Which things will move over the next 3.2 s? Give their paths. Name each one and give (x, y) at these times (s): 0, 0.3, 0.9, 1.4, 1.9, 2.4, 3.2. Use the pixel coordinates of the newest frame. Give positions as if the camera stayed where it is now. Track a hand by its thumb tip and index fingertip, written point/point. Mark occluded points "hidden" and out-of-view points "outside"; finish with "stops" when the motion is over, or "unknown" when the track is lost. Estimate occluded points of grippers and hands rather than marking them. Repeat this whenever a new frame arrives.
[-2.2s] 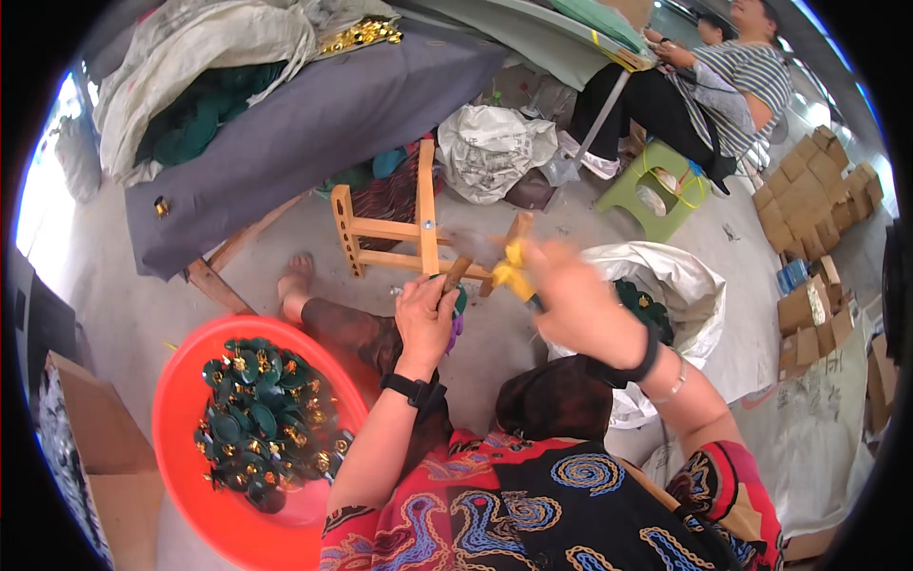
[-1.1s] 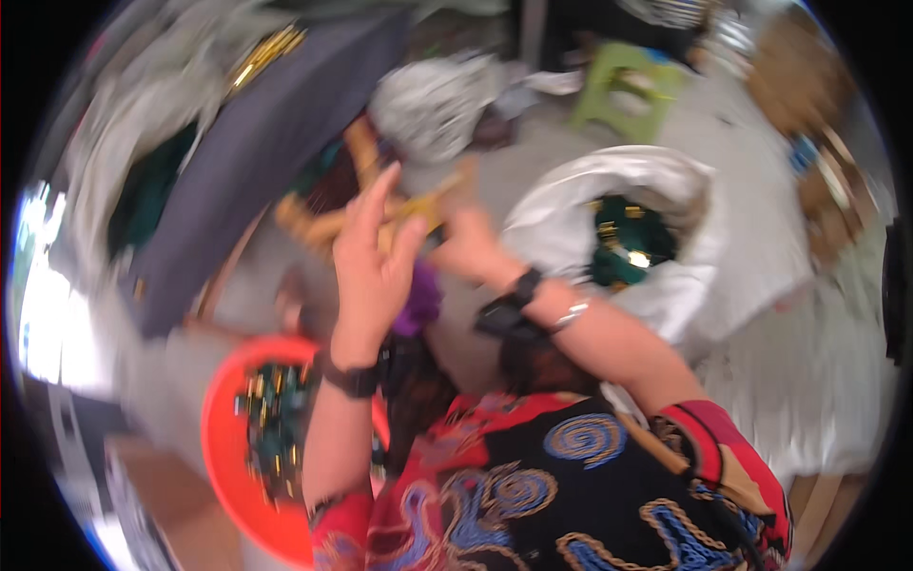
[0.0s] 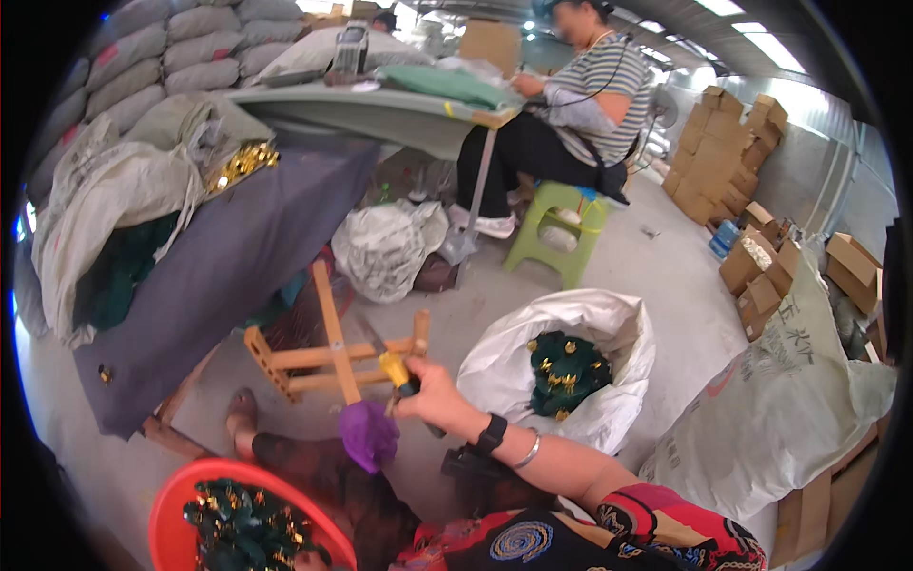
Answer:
flat metal file with yellow and green handle: (392, 365) (411, 333) (362, 387) (408, 329) (370, 371) (398, 340) (388, 368)
short wooden stick: (405, 374) (409, 351) (375, 368) (371, 368) (370, 379) (381, 379) (401, 379)
green disc with gold cap: hidden (319, 427) (370, 404) (375, 401) (378, 408) (498, 351) hidden
left hand: (313, 547)/(310, 548) (321, 437)/(310, 422) (366, 411)/(352, 381) (372, 399)/(364, 387) (373, 399)/(368, 388) (469, 356)/(454, 309) (349, 566)/(341, 551)
right hand: (395, 408)/(398, 377) (406, 385)/(406, 349) (388, 418)/(365, 373) (425, 373)/(405, 315) (396, 417)/(381, 362) (399, 368)/(397, 344) (396, 413)/(393, 370)

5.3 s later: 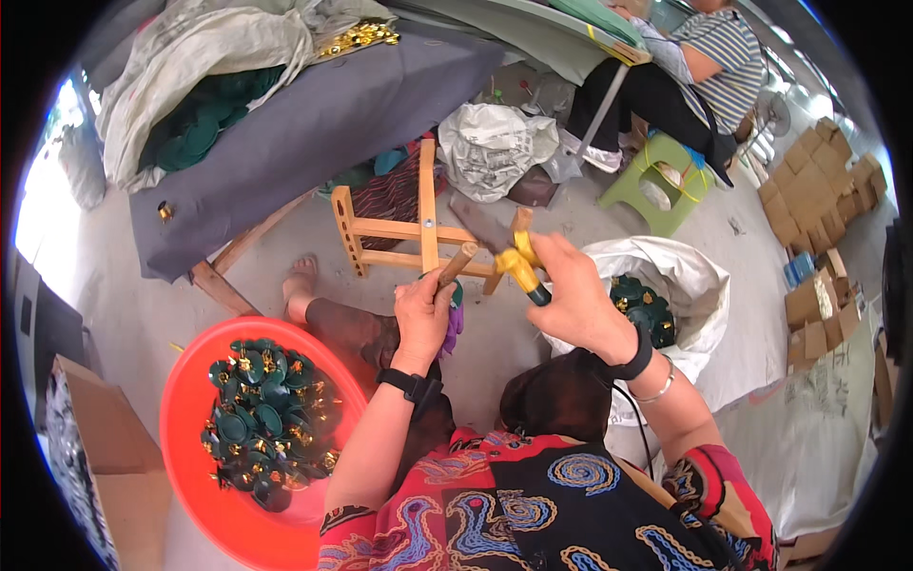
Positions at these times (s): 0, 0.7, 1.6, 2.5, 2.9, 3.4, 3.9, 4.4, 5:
flat metal file with yellow and green handle: (512, 261) hidden (443, 261) (451, 258) (452, 260) (510, 223) (464, 261) (429, 297) (479, 267)
short wooden stick: (455, 266) (528, 225) (472, 257) (481, 255) (483, 256) (498, 235) (468, 258) (442, 266) (433, 268)
green disc with gold cap: (454, 293) (528, 244) hidden hidden hidden hidden hidden hidden hidden
green disc with gold cap: hidden hidden hidden hidden hidden (354, 303) (440, 292) hidden hidden
left hand: (449, 283)/(444, 271) (513, 253)/(510, 229) (309, 466)/(306, 470) (310, 417)/(308, 418) (307, 377)/(302, 370) (352, 318)/(339, 289) (430, 300)/(422, 254) (435, 301)/(435, 287) (437, 293)/(436, 281)
right hand: (531, 294)/(518, 239) (487, 260)/(497, 236) (451, 303)/(455, 262) (454, 303)/(461, 265) (455, 304)/(461, 270) (492, 274)/(499, 235) (473, 303)/(470, 248) (459, 319)/(441, 270) (491, 310)/(482, 247)

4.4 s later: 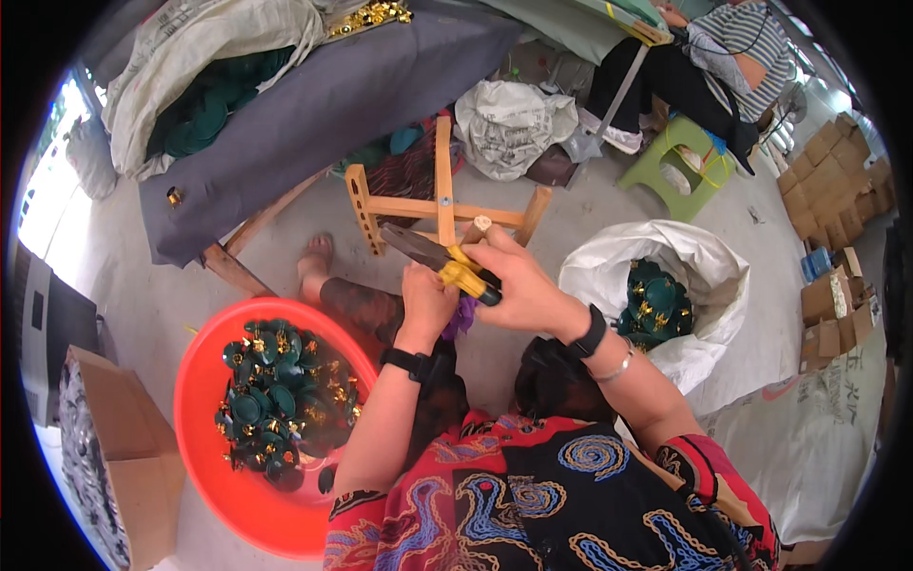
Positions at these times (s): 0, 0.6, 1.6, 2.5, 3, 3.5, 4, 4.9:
flat metal file with yellow and green handle: (454, 270) (507, 242) (494, 223) (468, 235) (459, 237) hidden hidden hidden
green disc with gold cap: hidden hidden (476, 249) (413, 295) (419, 290) (561, 230) hidden hidden
left hand: (458, 275)/(459, 261) (461, 267)/(461, 255) (470, 224)/(469, 223) (394, 238)/(405, 246) (406, 235)/(414, 245) (575, 169)/(573, 167) (789, 307)/(770, 290) (782, 405)/(742, 395)
right hand: (484, 293)/(468, 243) (517, 286)/(511, 221) (483, 268)/(476, 257) (468, 276)/(476, 260) (474, 280)/(473, 261) (448, 276)/(451, 258) (377, 370)/(382, 348) (414, 321)/(417, 299)

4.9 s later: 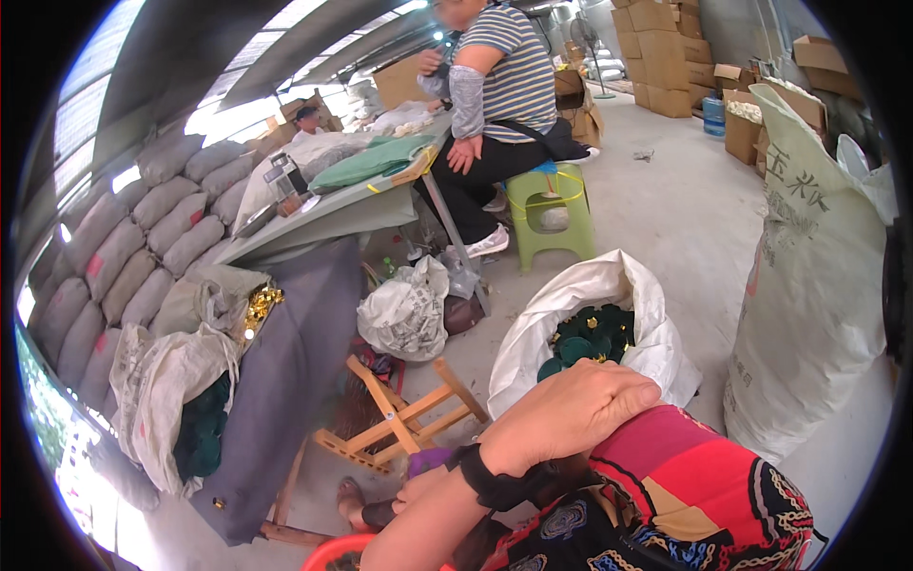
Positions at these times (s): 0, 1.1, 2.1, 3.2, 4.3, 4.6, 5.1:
flat metal file with yellow and green handle: hidden hidden hidden (419, 447) (394, 440) (394, 449) (393, 454)
short wooden stick: hidden hidden hidden (423, 466) (393, 438) (397, 441) (415, 433)
green disc with gold cap: hidden hidden hidden outside (420, 461) (425, 456) (429, 455)
left hand: (656, 387)/(636, 399) (647, 403)/(649, 390) (660, 406)/(652, 401) outside (412, 458)/(416, 458) (416, 459)/(414, 460) (425, 454)/(416, 446)
right hand: (412, 511)/(406, 496) (390, 447)/(386, 431) (407, 395)/(405, 384) (446, 476)/(422, 453) (420, 460)/(388, 429) (421, 460)/(390, 437) (420, 456)/(382, 436)

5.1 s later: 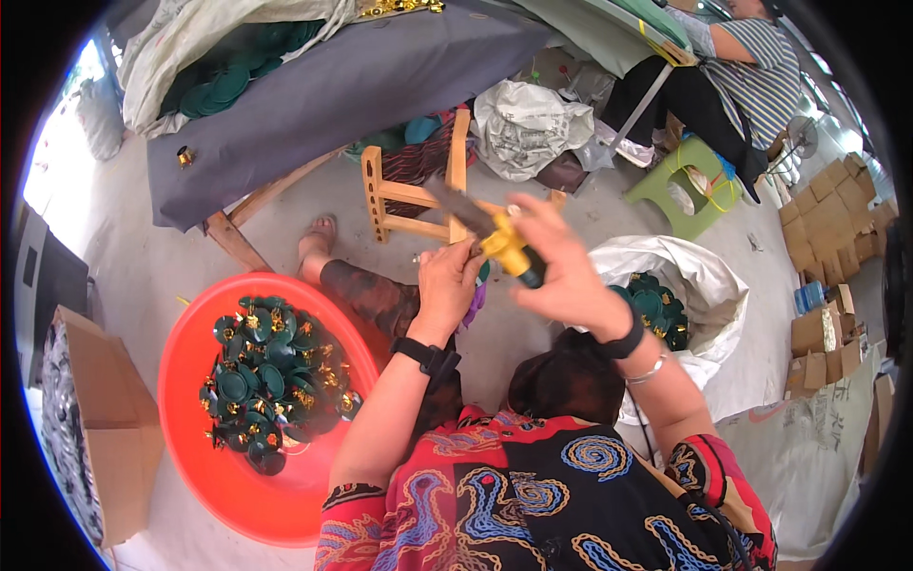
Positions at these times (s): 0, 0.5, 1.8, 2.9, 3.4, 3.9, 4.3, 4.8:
flat metal file with yellow and green handle: (499, 243) (550, 218) (508, 225) (494, 233) (493, 231) (509, 230) (510, 237) (526, 220)
short wooden stick: (488, 234) (487, 218) (519, 228) (514, 235) (516, 236) (528, 236) (528, 241) (516, 245)
left hand: (477, 262)/(476, 247) (475, 254)/(471, 244) (300, 289)/(281, 274) (301, 410)/(266, 413) (302, 418)/(291, 408) (321, 419)/(315, 403) (314, 439)/(309, 418) (311, 315)/(312, 313)
right hand: (523, 271)/(512, 214) (555, 276)/(548, 218) (502, 269)/(514, 233) (486, 281)/(499, 249) (485, 279)/(500, 251) (496, 274)/(512, 239) (496, 281)/(510, 245) (514, 266)/(517, 229)

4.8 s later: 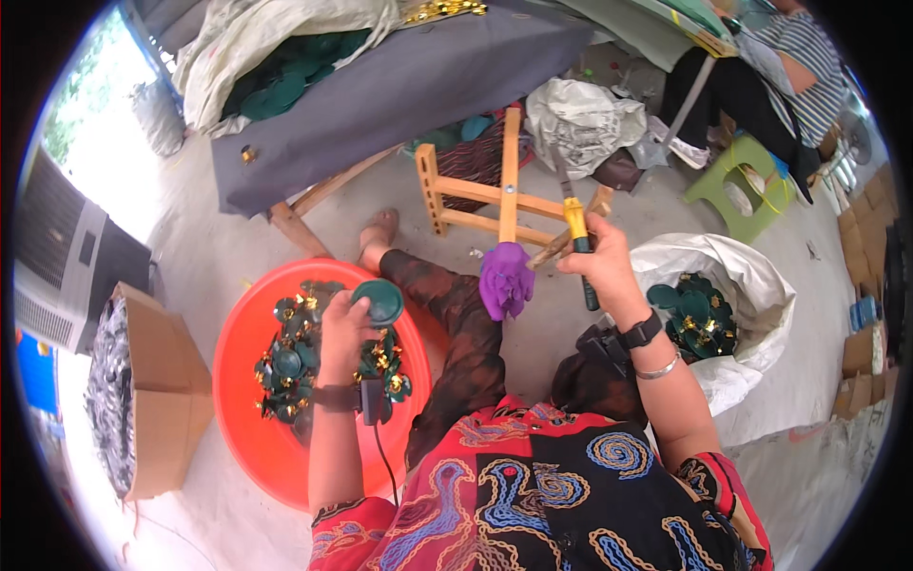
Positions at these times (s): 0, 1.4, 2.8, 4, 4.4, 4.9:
flat metal file with yellow and green handle: (573, 216) (593, 213) (683, 185) (546, 185) (573, 214) (582, 214)
short wooden stick: (564, 240) (578, 219) (530, 229) hidden (603, 207) (595, 225)
green disc with gold cap: (377, 303) (518, 251) (527, 256) hidden hidden hidden
left hand: (367, 298)/(369, 296) (508, 276)/(525, 259) (530, 245)/(525, 238) (652, 230)/(662, 193) (436, 291)/(427, 299) (451, 299)/(457, 314)
right hand: (560, 261)/(565, 224) (574, 261)/(586, 208) (643, 234)/(650, 172) (546, 231)/(561, 213) (571, 248)/(577, 219) (579, 249)/(592, 224)

